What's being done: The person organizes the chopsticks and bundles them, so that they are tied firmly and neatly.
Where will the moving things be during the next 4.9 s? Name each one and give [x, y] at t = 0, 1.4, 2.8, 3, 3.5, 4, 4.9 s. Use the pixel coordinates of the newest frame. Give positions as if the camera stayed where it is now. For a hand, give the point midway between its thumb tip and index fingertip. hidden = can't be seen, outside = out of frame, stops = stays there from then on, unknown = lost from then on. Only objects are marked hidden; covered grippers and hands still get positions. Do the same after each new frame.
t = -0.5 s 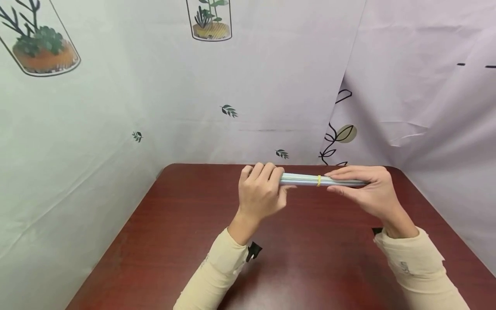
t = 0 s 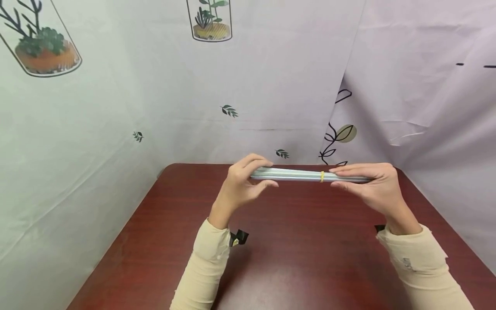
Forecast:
bundle of pastel chopsticks with yellow band: [310, 176] [305, 165] [302, 165] [300, 166] [296, 168] [296, 172] [288, 178]
left hand: [274, 176] [276, 167] [271, 164] [273, 167] [271, 170] [268, 175] [263, 181]
right hand: [336, 183] [329, 163] [324, 162] [323, 166] [318, 169] [315, 173] [309, 180]

